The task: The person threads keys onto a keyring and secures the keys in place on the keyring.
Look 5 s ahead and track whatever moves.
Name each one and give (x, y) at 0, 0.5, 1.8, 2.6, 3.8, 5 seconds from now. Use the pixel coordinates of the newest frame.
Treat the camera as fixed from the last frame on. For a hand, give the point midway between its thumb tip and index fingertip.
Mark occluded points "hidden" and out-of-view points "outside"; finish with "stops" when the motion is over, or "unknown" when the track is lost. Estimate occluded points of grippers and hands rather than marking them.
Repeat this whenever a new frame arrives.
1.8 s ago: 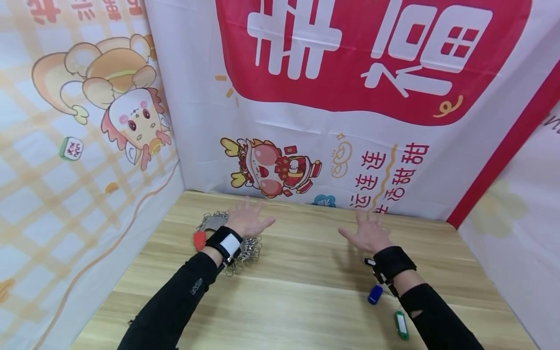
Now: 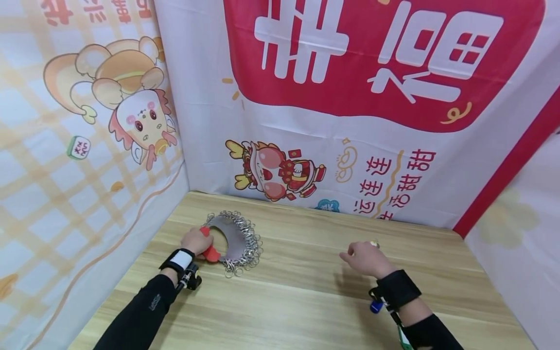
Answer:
metal keyring plate with red handle: (230, 240) (233, 240) (257, 251) (278, 276) (269, 280) (269, 280)
left hand: (201, 239) (204, 233) (233, 236) (257, 259) (239, 249) (267, 232)
right hand: (340, 256) (337, 254) (341, 259) (344, 260) (352, 265) (374, 244)

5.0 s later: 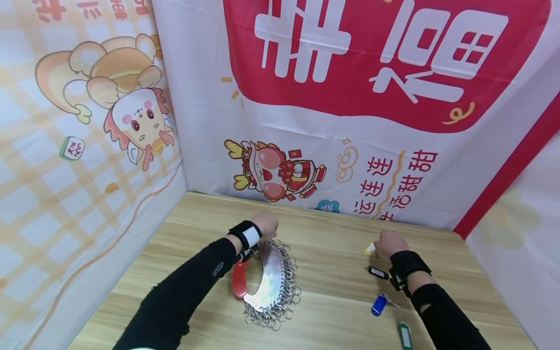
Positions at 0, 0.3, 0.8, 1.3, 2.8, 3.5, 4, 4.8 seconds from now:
key with yellow tag: (370, 249) (370, 249) (369, 251) (370, 255) (332, 239) (312, 241) (302, 240) (288, 238)
left hand: (267, 234) (273, 236) (277, 236) (279, 238) (275, 241) (279, 242) (280, 240) (280, 233)
right hand: (375, 245) (371, 248) (370, 246) (373, 246) (332, 234) (307, 235) (295, 241) (284, 237)

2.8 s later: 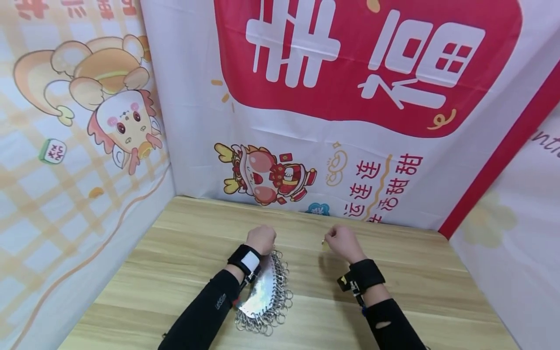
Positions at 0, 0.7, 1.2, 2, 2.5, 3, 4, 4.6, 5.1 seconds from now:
key with yellow tag: (325, 242) (304, 245) (295, 244) (281, 244) (278, 244) (283, 256) stops
right hand: (323, 236) (298, 238) (286, 244) (276, 241) (271, 244) stops

